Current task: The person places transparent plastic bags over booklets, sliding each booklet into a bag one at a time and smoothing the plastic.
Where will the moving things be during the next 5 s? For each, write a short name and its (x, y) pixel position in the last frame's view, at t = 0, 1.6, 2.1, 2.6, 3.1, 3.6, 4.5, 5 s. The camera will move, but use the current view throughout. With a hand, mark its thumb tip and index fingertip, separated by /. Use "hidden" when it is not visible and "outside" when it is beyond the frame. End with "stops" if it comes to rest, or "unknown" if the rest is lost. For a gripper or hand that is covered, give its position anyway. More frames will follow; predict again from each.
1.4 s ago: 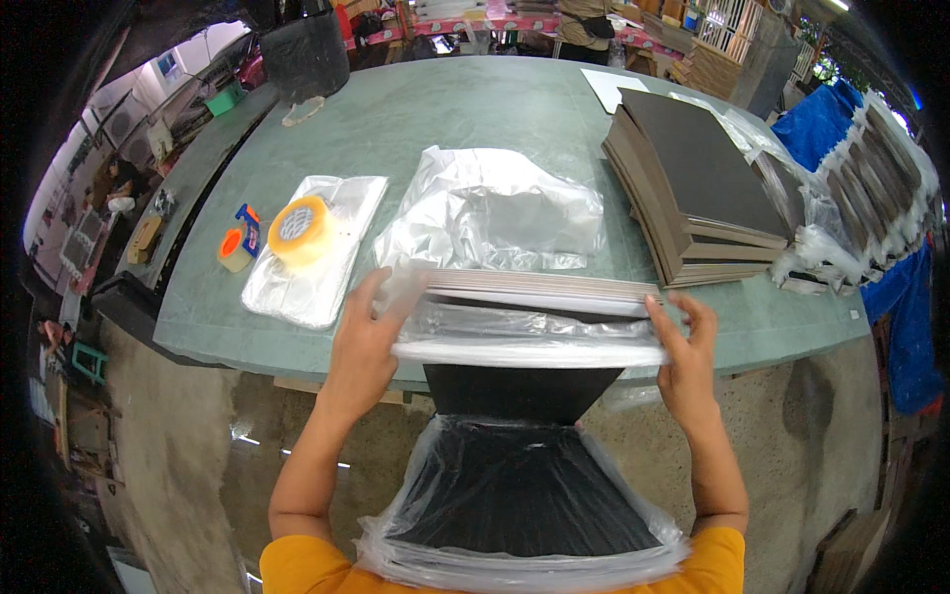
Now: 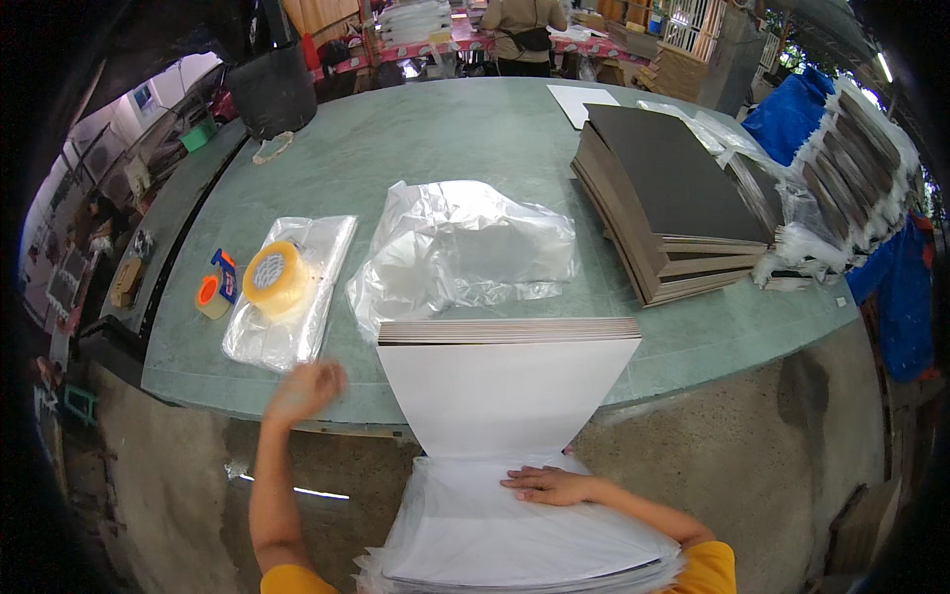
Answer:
bunch of clear plastic bags: (457, 252) (342, 129) (474, 451) (487, 430) (532, 439) (473, 457) (475, 455) (497, 466)
clear plastic bag: (527, 523) (520, 547) stops
left hand: (343, 391)/(344, 387) (256, 100)/(277, 97) (466, 419)/(463, 416) (435, 389)/(422, 369) (508, 441)/(514, 413) (374, 416)/(375, 407) (487, 426)/(484, 424) (487, 545)/(497, 523)
right hand: (521, 499)/(504, 483) (521, 491)/(507, 477) (521, 459)/(500, 411) (547, 424)/(538, 422) (575, 402)/(571, 412) (566, 425)/(565, 433) (549, 449)/(555, 451) (552, 496)/(545, 474)

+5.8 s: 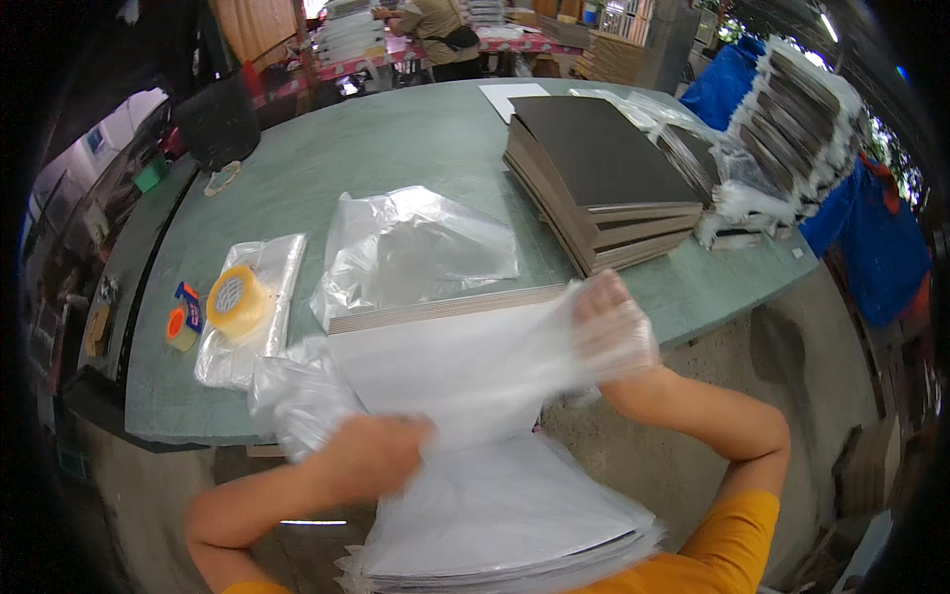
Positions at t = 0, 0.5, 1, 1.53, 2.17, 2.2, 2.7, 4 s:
bunch of clear plastic bags: (309, 398) (318, 453) (333, 467) (363, 481) (430, 459) (436, 448) (443, 415) (457, 435)
black and white booklet: (453, 371) (453, 371) (441, 417) (474, 521) stops
clear plastic bag: (505, 364) (403, 400) (433, 407) (482, 505) (474, 521) stops
left hand: (410, 457)/(409, 449) (296, 399)/(286, 385) (324, 419)/(333, 389) (387, 456)/(385, 450) (479, 424)/(472, 375) (466, 421)/(458, 368) (415, 407)/(393, 357) (475, 431)/(462, 427)
right hand: (591, 364)/(577, 332) (597, 360)/(585, 324) (616, 387)/(598, 349) (564, 414)/(561, 421) (464, 467)/(460, 453) (464, 456)/(460, 437) (512, 443)/(501, 421) (499, 400)/(486, 413)

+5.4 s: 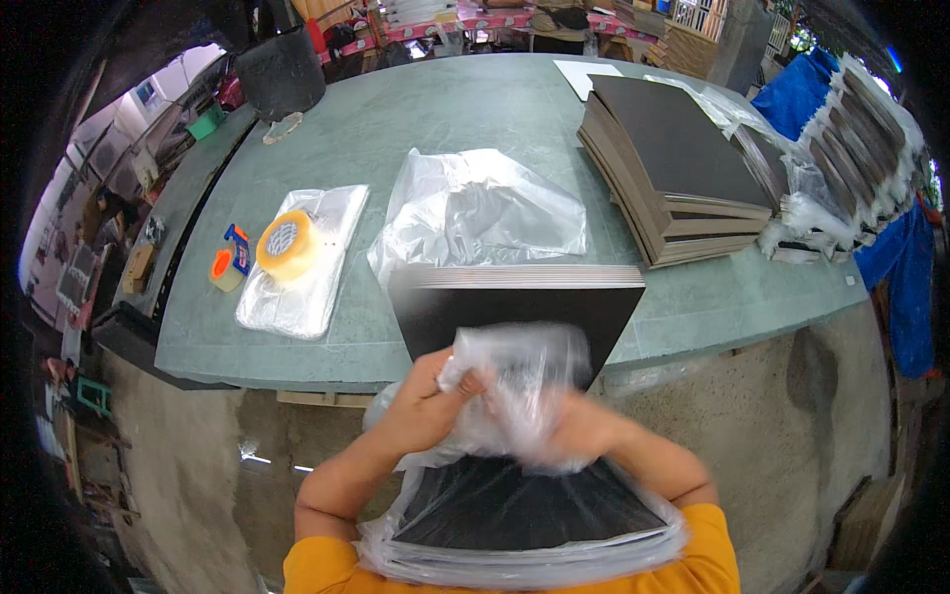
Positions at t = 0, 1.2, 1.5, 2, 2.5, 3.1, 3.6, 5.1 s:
bunch of clear plastic bags: (490, 394) (314, 388) (363, 413) (398, 406) (359, 425) (498, 390) (526, 387) (498, 449)
black and white booklet: (517, 319) (492, 359) (510, 402) (520, 499) stops
clear plastic bag: hidden (504, 350) (512, 393) (521, 455) (525, 486) (520, 499) stops
left hand: (496, 384)/(496, 392) (371, 348)/(399, 296) (377, 384)/(390, 348) (419, 429)/(413, 412) (499, 422)/(491, 412) (474, 375)/(472, 299) (468, 381)/(464, 363) (507, 428)/(507, 435)
right hand: (525, 460)/(507, 451) (667, 345)/(644, 296) (667, 391)/(653, 369) (604, 406)/(603, 401) (533, 450)/(536, 429) (546, 426)/(540, 401) (616, 329)/(602, 344) (556, 490)/(542, 491)

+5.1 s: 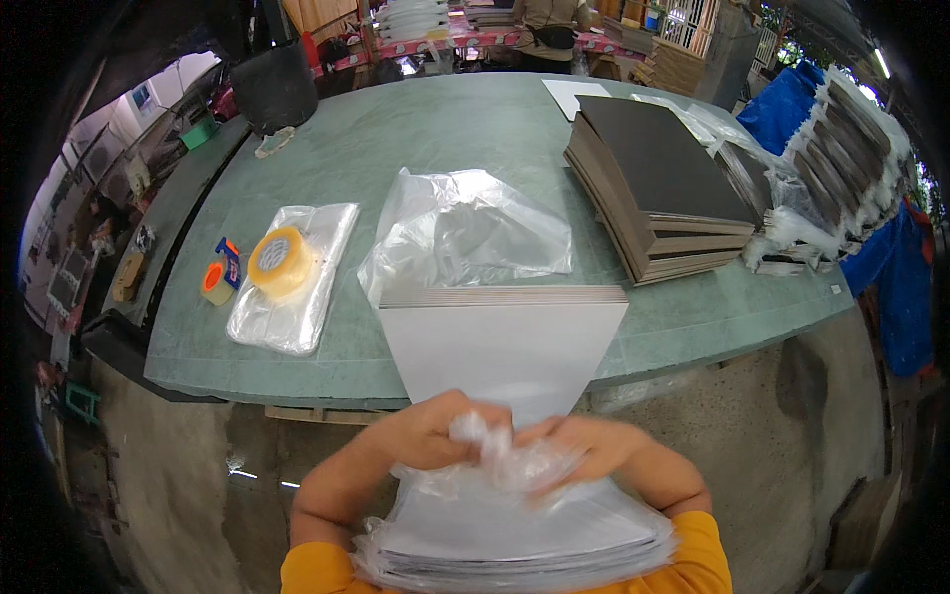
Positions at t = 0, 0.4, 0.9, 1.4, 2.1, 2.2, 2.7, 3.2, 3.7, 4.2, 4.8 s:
bunch of clear plastic bags: (490, 460) (379, 418) (366, 420) (369, 436) (394, 446) (377, 438) (479, 411) (478, 418) (531, 416) (559, 429) (493, 405)
black and white booklet: (502, 356) (502, 356) (468, 374) (493, 429) (499, 500) (513, 512) stops
clear plastic bag: hidden (522, 420) (481, 343) (503, 425) (515, 512) (517, 505) (515, 514) stops
left hand: (499, 439)/(499, 446) (432, 463)/(442, 452) (351, 329)/(351, 284) (387, 419)/(405, 405) (493, 493)/(497, 483) (487, 454)/(478, 446) (461, 358)/(428, 276) (467, 383)/(472, 337) (519, 393)/(519, 368) (513, 398)/(507, 382) (505, 403)/(496, 400)
right hand: (547, 499)/(533, 500) (596, 444)/(593, 427) (640, 358)/(625, 306) (618, 414)/(601, 392) (533, 498)/(513, 479) (527, 468)/(525, 447) (543, 469)/(527, 427) (562, 452)/(545, 382) (555, 388)/(554, 397) (544, 405)/(542, 399) (541, 374)/(541, 399)

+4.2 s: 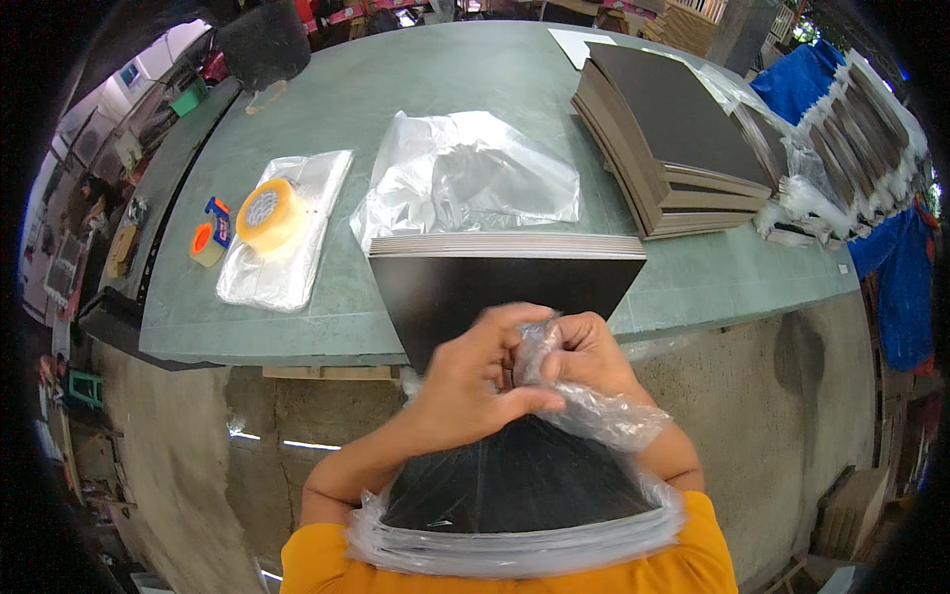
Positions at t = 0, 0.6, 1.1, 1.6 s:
bunch of clear plastic bags: (564, 394) (492, 366) (408, 392) (513, 444)
left hand: (514, 359)/(507, 341) (505, 364)/(494, 360) (545, 428)/(534, 392) (483, 422)/(497, 422)
right hand: (548, 366)/(545, 360) (545, 332)/(544, 359) (592, 388)/(589, 338) (566, 509)/(527, 510)

